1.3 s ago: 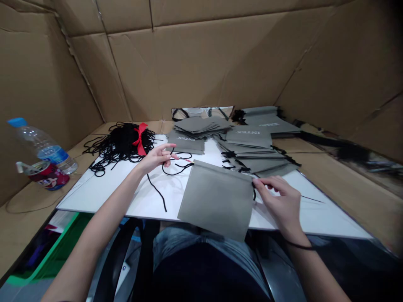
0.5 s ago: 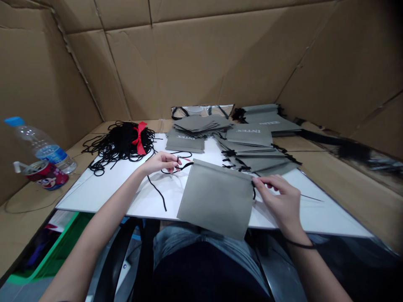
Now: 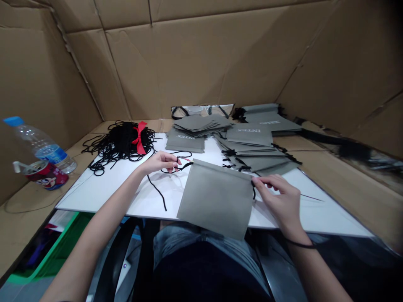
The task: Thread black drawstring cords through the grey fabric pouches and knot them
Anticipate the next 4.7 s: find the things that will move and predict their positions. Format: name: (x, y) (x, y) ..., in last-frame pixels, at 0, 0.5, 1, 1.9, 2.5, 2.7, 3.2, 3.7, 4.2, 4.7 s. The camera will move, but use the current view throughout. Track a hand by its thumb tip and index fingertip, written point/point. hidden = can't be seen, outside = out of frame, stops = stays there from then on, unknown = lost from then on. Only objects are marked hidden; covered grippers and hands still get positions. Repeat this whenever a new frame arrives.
grey fabric pouch: (217, 199) (216, 200) (215, 204) (213, 195) (213, 196) (212, 196) (209, 196) (206, 196) stops
black drawstring cord: (174, 169) (174, 170) (171, 170) (181, 156) (183, 165) (183, 167) (182, 168) (180, 168) stops
left hand: (178, 165)/(180, 166) (177, 162)/(180, 165) (177, 160)/(176, 161) (183, 163)/(185, 158) (187, 157)/(184, 171) (192, 162)/(183, 171) (193, 160)/(183, 171) (190, 159)/(185, 169) (183, 154)/(180, 163) (182, 155)/(178, 162)
right hand: (254, 180)/(256, 184) (251, 181)/(253, 186) (249, 181)/(250, 186) (251, 179)/(252, 183) (251, 179)/(250, 183) (250, 179)/(249, 183) (248, 179)/(247, 184) stops

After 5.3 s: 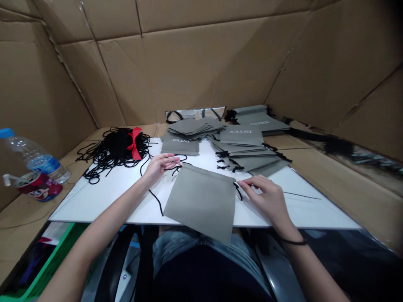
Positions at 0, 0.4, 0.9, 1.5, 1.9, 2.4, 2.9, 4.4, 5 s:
black drawstring cord: (177, 167) (176, 167) (175, 166) (174, 167) (173, 167) (168, 162) (174, 171) (178, 162) (178, 169)
left hand: (172, 161)/(174, 156) (178, 165)/(178, 162) (170, 165)/(175, 158) (176, 162)/(173, 156) (176, 166)/(175, 156) (160, 151)/(159, 153) (175, 162)/(177, 161) (174, 162)/(174, 167) (185, 166)/(184, 170)

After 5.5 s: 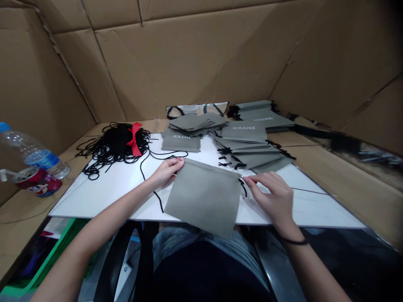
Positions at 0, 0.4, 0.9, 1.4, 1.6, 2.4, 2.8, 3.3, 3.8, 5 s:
grey fabric pouch: (204, 195) (196, 191) (192, 187) (189, 190) (189, 190) (191, 190) (190, 191) (191, 193) stops
black drawstring cord: (177, 160) (176, 155) (175, 153) (172, 154) (172, 154) (174, 153) (171, 155) (169, 159) (167, 165) (166, 161)
left hand: (187, 161)/(183, 168) (181, 157)/(180, 163) (179, 155)/(176, 162) (179, 157)/(175, 159) (179, 156)/(174, 159) (174, 154)/(176, 158) (174, 154)/(172, 158) (172, 155)/(169, 163) (172, 160)/(170, 160) (169, 158)/(167, 159)

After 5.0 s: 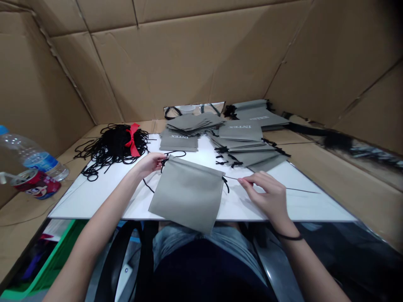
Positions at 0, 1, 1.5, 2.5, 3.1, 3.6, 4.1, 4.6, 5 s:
long thin threading needle: (242, 180) (244, 179) (244, 179) (247, 180) (245, 181) (252, 186) stops
black drawstring cord: (164, 161) (169, 155) (169, 156) (173, 154) (170, 154) (170, 154) (168, 154) (168, 154) (163, 157)
left hand: (166, 158)/(166, 159) (164, 151)/(164, 157) (168, 157)/(170, 156) (172, 154)/(173, 163) (168, 153)/(166, 161) (172, 153)/(167, 162) (170, 154)/(167, 156) (169, 155)/(167, 158) (161, 151)/(159, 155)

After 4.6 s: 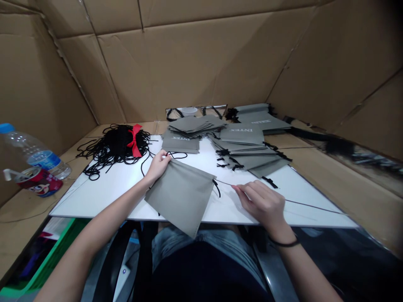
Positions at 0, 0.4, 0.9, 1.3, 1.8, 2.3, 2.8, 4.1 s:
grey fabric pouch: (181, 195) (186, 195) (191, 197) (189, 198) (186, 197) (186, 201) stops
black drawstring cord: (170, 155) (165, 159) (169, 162) (173, 158) (170, 157) (173, 161) (173, 162) (164, 169)
left hand: (170, 157)/(169, 159) (163, 152)/(161, 156) (164, 148)/(164, 156) (174, 156)/(170, 166) (176, 160)/(167, 152) (176, 163)/(174, 165) (175, 165)/(170, 166) (172, 163)/(169, 169)
right hand: (235, 186)/(241, 193) (243, 186)/(249, 194) (248, 188)/(253, 194) (247, 189)/(252, 197) (242, 191)/(248, 197) (242, 192)/(246, 196) (243, 190)/(249, 198) (256, 191)/(266, 200)

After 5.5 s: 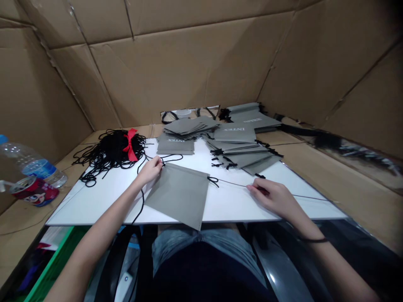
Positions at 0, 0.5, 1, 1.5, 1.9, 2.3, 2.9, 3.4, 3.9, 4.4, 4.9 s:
grey fabric pouch: (179, 193) (173, 188) (171, 187) (171, 190) (171, 189) (171, 188) (170, 190) (168, 191) (168, 190) (168, 189) (169, 187)
long thin threading needle: (249, 187) (252, 186) (259, 190) (283, 197) (299, 193) (292, 186) (321, 183) (266, 177) (266, 181) stops
black drawstring cord: (162, 164) (159, 158) (158, 159) (181, 169) (201, 177) (200, 170) (197, 181) (198, 184) (201, 184) (202, 182) (205, 180)
left hand: (161, 165)/(160, 166) (157, 157)/(158, 160) (155, 158)/(158, 158) (156, 167)/(158, 159) (156, 166)/(158, 159) (157, 165)/(158, 159) (156, 165)/(158, 159) (157, 160)/(158, 163) (159, 161)/(158, 163) stops
right hand: (250, 187)/(258, 196) (251, 186)/(258, 194) (256, 190)/(263, 198) (274, 195)/(283, 204) (293, 192)/(301, 201) (286, 184)/(292, 195) (320, 180)/(328, 193) (261, 177)/(259, 180) (225, 177)/(223, 175) (194, 191)/(204, 180) (208, 184)/(203, 179)

